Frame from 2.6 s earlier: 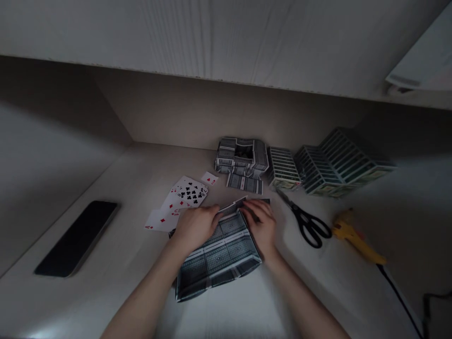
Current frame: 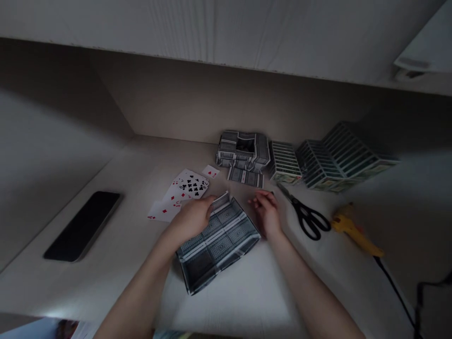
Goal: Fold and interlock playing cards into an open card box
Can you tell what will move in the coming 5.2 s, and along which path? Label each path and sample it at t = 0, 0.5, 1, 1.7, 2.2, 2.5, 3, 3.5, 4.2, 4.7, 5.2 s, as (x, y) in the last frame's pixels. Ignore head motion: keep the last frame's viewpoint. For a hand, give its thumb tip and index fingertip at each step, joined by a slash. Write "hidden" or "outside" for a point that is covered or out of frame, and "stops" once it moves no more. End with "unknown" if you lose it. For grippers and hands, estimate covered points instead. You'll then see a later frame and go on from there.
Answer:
open box made of playing cards: (218, 243) (234, 252) (237, 259) (244, 257) (248, 257) (250, 259) (253, 259) (254, 259) (258, 258) (255, 256) (254, 256)
left hand: (212, 208)/(219, 203) (220, 210)/(222, 192) (224, 211)/(230, 188) (225, 206)/(226, 208) (224, 205)/(223, 206) (224, 203)/(223, 205) (230, 204)/(233, 203) (227, 205)/(231, 205) (231, 205)/(232, 201) (228, 204)/(232, 205) (227, 203)/(232, 204)
right hand: (258, 196)/(259, 194) (246, 209)/(242, 201) (232, 207)/(226, 204) (238, 208)/(238, 209) (241, 207)/(242, 207) (243, 207)/(241, 206) (242, 207)/(241, 207) (243, 207)/(241, 208) (244, 207)/(242, 207) stops

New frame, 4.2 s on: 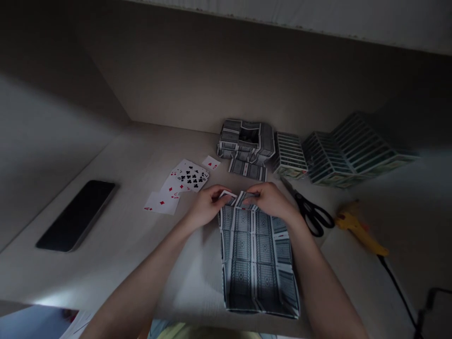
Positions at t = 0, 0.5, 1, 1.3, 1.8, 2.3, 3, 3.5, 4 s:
open box made of playing cards: (258, 254) (254, 253) (254, 252) (256, 253) (261, 254) (257, 250) (257, 250) (253, 247) (252, 247)
left hand: (231, 198)/(233, 195) (229, 197)/(233, 199) (227, 197)/(232, 198) (229, 201)/(234, 202) (230, 202)/(234, 205) (228, 197)/(232, 197) (226, 199)/(232, 199) (230, 202)/(233, 192) (230, 200)/(230, 197)
right hand: (245, 202)/(242, 201) (245, 200)/(244, 199) (247, 199)/(245, 199) (244, 202)/(242, 202) (245, 200)/(238, 205) (243, 194)/(236, 194) (244, 194)/(236, 195) (245, 191)/(238, 192) (244, 202)/(244, 201)

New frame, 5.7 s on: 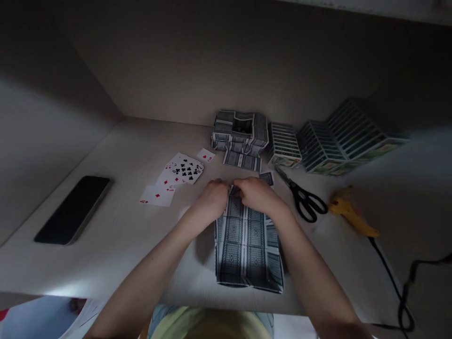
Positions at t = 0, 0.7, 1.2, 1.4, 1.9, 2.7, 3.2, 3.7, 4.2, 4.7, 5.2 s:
open box made of playing cards: (248, 239) (247, 240) (246, 241) (245, 240) (245, 240) (242, 243) (236, 233) (234, 200) (243, 197) (236, 197) (237, 193)
right hand: (242, 193)/(236, 191) (238, 193)/(236, 193) (237, 193)/(234, 193) (236, 192)/(235, 193) (236, 193)/(234, 192) (234, 193)/(229, 195) (239, 182)/(233, 189) (245, 186)/(244, 155) (246, 184)/(247, 155) (243, 180)/(245, 157) (247, 174)/(250, 154)

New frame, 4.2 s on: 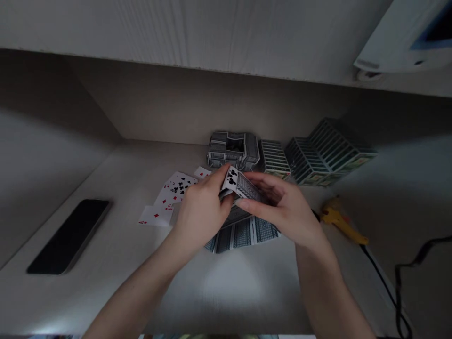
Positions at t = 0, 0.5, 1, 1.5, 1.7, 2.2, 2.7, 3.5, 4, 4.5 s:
open box made of playing cards: (239, 215) (233, 215) (233, 211) (232, 219) (233, 217) (234, 218) (232, 218) (231, 217) (228, 214) (228, 224)
left hand: (226, 192)/(232, 167) (229, 188)/(230, 166) (229, 186)/(231, 167) (223, 188)/(235, 182) (224, 189)/(238, 180) (229, 182)/(233, 175) (229, 183)/(223, 167) (227, 183)/(232, 172) (219, 187)/(228, 170) (227, 185)/(229, 167)
right hand: (240, 204)/(240, 176) (237, 200)/(238, 178) (240, 194)/(242, 175) (244, 189)/(244, 177) (244, 189)/(245, 177) (242, 189)/(246, 180) (239, 191)/(243, 179) (236, 196)/(243, 178) (228, 206)/(236, 181) (237, 194)/(238, 182)

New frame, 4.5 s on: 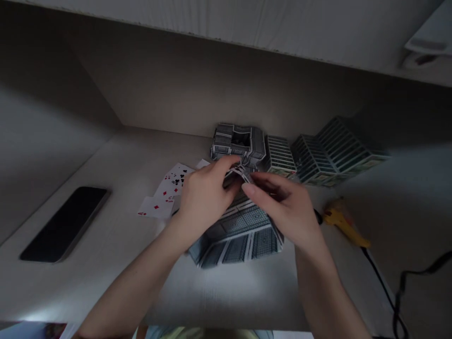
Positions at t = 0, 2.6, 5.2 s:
open box made of playing cards: (234, 221) (236, 203) (216, 211)
left hand: (235, 180)/(237, 162) (216, 160)/(221, 152) (228, 169)/(230, 166)
right hand: (247, 190)/(247, 178) (244, 205)/(243, 155) (264, 174)/(254, 164)

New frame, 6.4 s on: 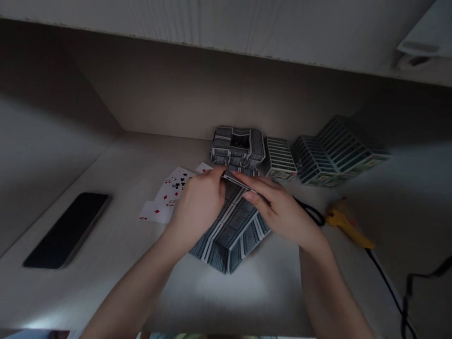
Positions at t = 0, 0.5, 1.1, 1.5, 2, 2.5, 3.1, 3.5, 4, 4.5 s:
open box made of playing cards: (228, 224) (235, 218) (242, 220) (239, 225) (226, 236) (230, 224) stops
left hand: (219, 180)/(228, 168) (226, 183)/(233, 173) (233, 193)/(240, 172) (233, 195)/(242, 171) (229, 196)/(234, 178) (206, 197)/(207, 202) (207, 205)/(209, 187) (199, 207)/(210, 199) (207, 193)/(213, 194) (202, 192)/(210, 190)
right hand: (247, 195)/(235, 173) (256, 198)/(248, 170) (255, 198)/(244, 172) (252, 200)/(242, 174) (245, 189)/(236, 172) (249, 188)/(251, 199) (254, 197)/(247, 195) (254, 195)/(245, 202) (250, 194)/(240, 194) (252, 195)/(244, 196)

